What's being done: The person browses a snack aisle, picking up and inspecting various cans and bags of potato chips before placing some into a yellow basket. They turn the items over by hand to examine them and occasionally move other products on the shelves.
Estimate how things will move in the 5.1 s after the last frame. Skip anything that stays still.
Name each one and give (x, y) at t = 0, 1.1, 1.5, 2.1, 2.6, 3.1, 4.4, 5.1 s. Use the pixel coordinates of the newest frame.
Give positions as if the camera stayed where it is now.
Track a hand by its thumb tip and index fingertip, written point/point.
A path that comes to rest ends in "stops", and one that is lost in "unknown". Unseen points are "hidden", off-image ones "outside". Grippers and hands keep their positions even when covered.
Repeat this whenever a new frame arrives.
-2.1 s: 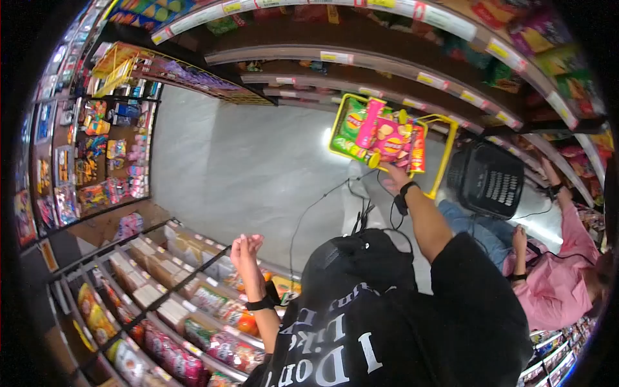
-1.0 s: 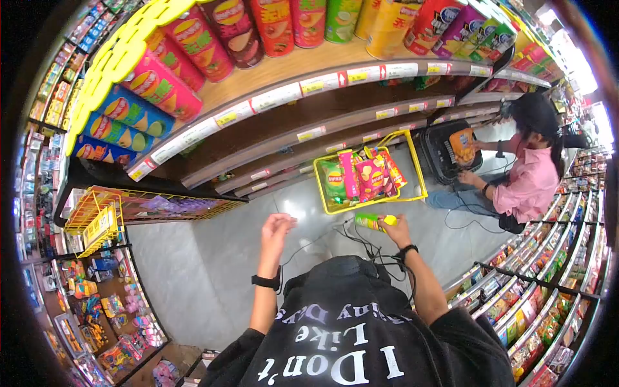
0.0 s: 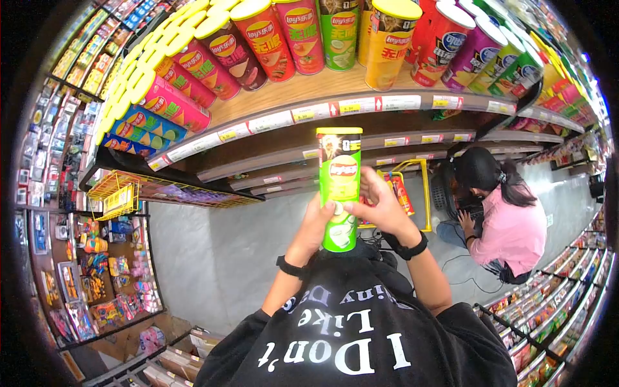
green Lay's chip can: (339, 190) (337, 45) (340, 47) stops
pink Lay's chip can: (354, 198) (354, 198) (354, 198) (357, 200) (351, 205) (273, 176) (201, 84) (203, 88)
left hand: (334, 202)/(342, 186) (352, 73)/(328, 54) (349, 69)/(333, 56) (314, 214)/(308, 205) (293, 229)/(289, 221) (279, 204)/(268, 171) (234, 146)/(210, 119) (293, 193)/(280, 172)
right hand: (344, 207)/(348, 165) (408, 206)/(410, 204) (405, 208)/(407, 207) (348, 212)/(358, 207) (343, 204)/(358, 198) (275, 191)/(291, 161) (199, 121)/(225, 94) (397, 211)/(401, 212)

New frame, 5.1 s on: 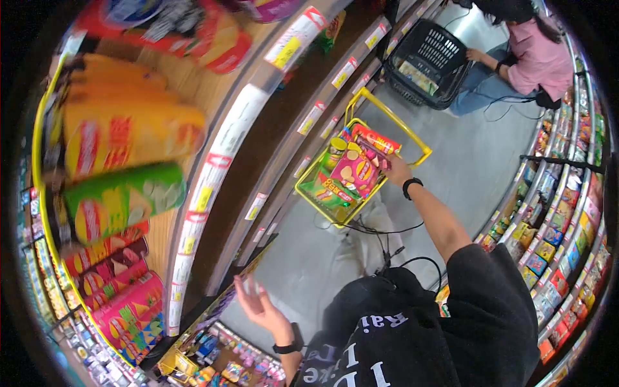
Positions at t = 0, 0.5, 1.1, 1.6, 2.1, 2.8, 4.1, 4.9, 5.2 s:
maroon Lay's chip can: (373, 154) (371, 152) (394, 163) (268, 292) (177, 324) (111, 289) (119, 289) stops
red Lay's chip can: (376, 140) (376, 140) (376, 140) (376, 140) (376, 140) (376, 140) (376, 143) (377, 145) (386, 162)
left hand: (261, 289)/(236, 280) (306, 273)/(284, 262) (286, 291)/(263, 279) (262, 326)/(237, 306) (218, 339)/(190, 310) (173, 314)/(144, 307) (212, 280)/(171, 281) (230, 253)/(175, 270) (246, 287)/(202, 278)
right hand: (380, 166)/(384, 162) (381, 172)/(386, 160) (393, 183)/(402, 174) (304, 308)/(299, 280) (238, 342)/(212, 310) (151, 315)/(132, 286) (390, 163)/(392, 156) (387, 156)/(399, 148) (396, 181)/(411, 165)

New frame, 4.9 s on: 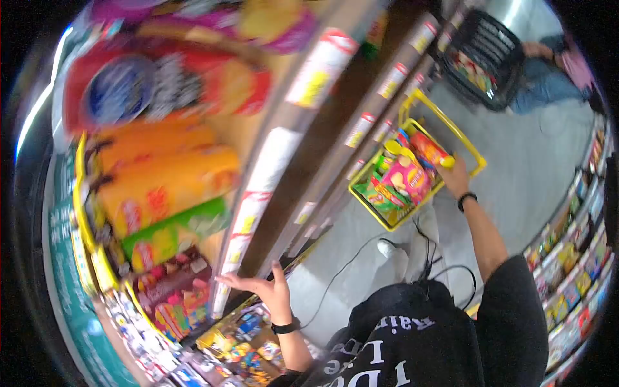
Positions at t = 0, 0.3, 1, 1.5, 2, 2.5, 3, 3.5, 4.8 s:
red Lay's chip can: (431, 151) (432, 182) (292, 338) (272, 323) (255, 316) (185, 278) (163, 265) (166, 274) (166, 274)
pink Lay's chip bag: (407, 180) (407, 180) (407, 180) (407, 180) (407, 180) (407, 180) (407, 180) (407, 180) (394, 188)
left hand: (274, 261)/(223, 273) (284, 292)/(246, 281) (302, 366)/(289, 339) (311, 362)/(260, 336) (280, 318)/(251, 312) (229, 297)/(194, 296) (230, 282)/(201, 281) (284, 274)/(271, 269) (395, 214)/(392, 213)
right hand: (440, 167)/(452, 158) (441, 202)/(458, 186) (254, 358)/(245, 330) (281, 365)/(265, 337) (263, 347)/(217, 324) (203, 296)/(170, 276) (189, 288)/(172, 255) (277, 297)/(260, 276) (511, 208)/(508, 198)

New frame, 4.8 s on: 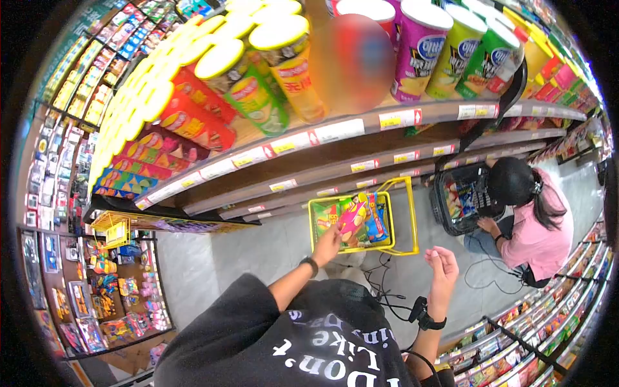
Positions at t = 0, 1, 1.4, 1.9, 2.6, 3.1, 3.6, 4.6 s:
pink Lay's chip bag: (352, 219) (286, 321) (315, 321) (359, 298) (271, 242) (219, 184) (218, 173) (218, 173)
green snack bag with red label: (326, 217) (326, 217) (326, 217) (326, 217) (326, 217) (326, 217) (326, 217) (307, 228)
left hand: (342, 235)/(340, 233) (254, 302)/(256, 299) (286, 324)/(282, 299) (355, 322)/(350, 301) (273, 264)/(270, 250) (217, 184)/(212, 180) (262, 224)/(246, 216) (316, 235)/(305, 232)
right hand: (434, 254)/(434, 249) (296, 336)/(309, 306) (322, 333)/(336, 308) (379, 314)/(379, 293) (287, 262)/(291, 243) (227, 185)/(236, 177) (366, 256)/(368, 253) (395, 278)/(395, 276)

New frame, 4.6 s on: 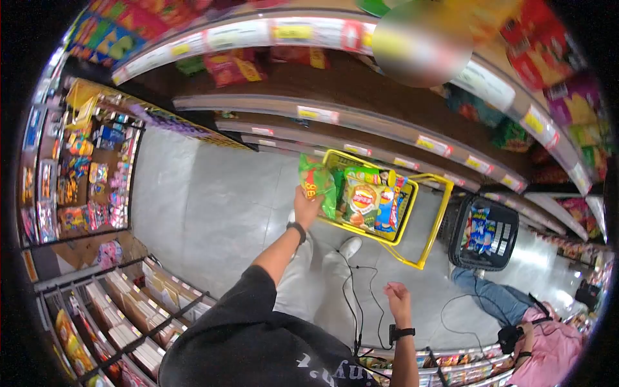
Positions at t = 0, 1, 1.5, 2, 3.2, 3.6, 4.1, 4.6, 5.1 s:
green snack bag with red label: (316, 183) (187, 74) stops
beige and olive Lay's chip bag: (363, 200) (363, 200) (363, 200) (363, 204) (418, 106) stops
blue Lay's chip bag with red stripe: (390, 206) (390, 206) (390, 206) (390, 206) (390, 206) (390, 206) (390, 206) (388, 204) (389, 229)
left hand: (322, 197)/(311, 186) (207, 80)/(171, 83) (283, 212)/(258, 192) (335, 234)/(317, 214) (393, 133)/(385, 109) (366, 213)/(359, 204) (380, 219)/(374, 205) (381, 217)/(375, 205) (372, 245)/(370, 230)
right hand: (388, 289)/(388, 286) (339, 268)/(338, 266) (357, 218)/(373, 216) (361, 226)/(366, 222) (434, 147)/(452, 138) (394, 250)/(402, 241) (386, 278)/(390, 273) (394, 263)/(396, 259) (388, 247)/(399, 241)

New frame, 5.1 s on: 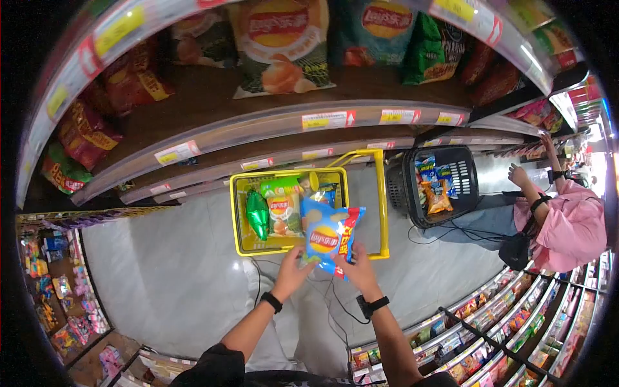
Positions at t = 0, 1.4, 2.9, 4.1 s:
blue Lay's chip bag with red stripe: (328, 235) (209, 255) (385, 118) hidden
left hand: (317, 262)/(308, 246) (215, 278)/(211, 259) (322, 216)/(311, 201) (264, 312)/(255, 299)
right hand: (336, 255)/(346, 242) (233, 271)/(240, 256) (392, 134)/(397, 132) (254, 232)/(266, 222)

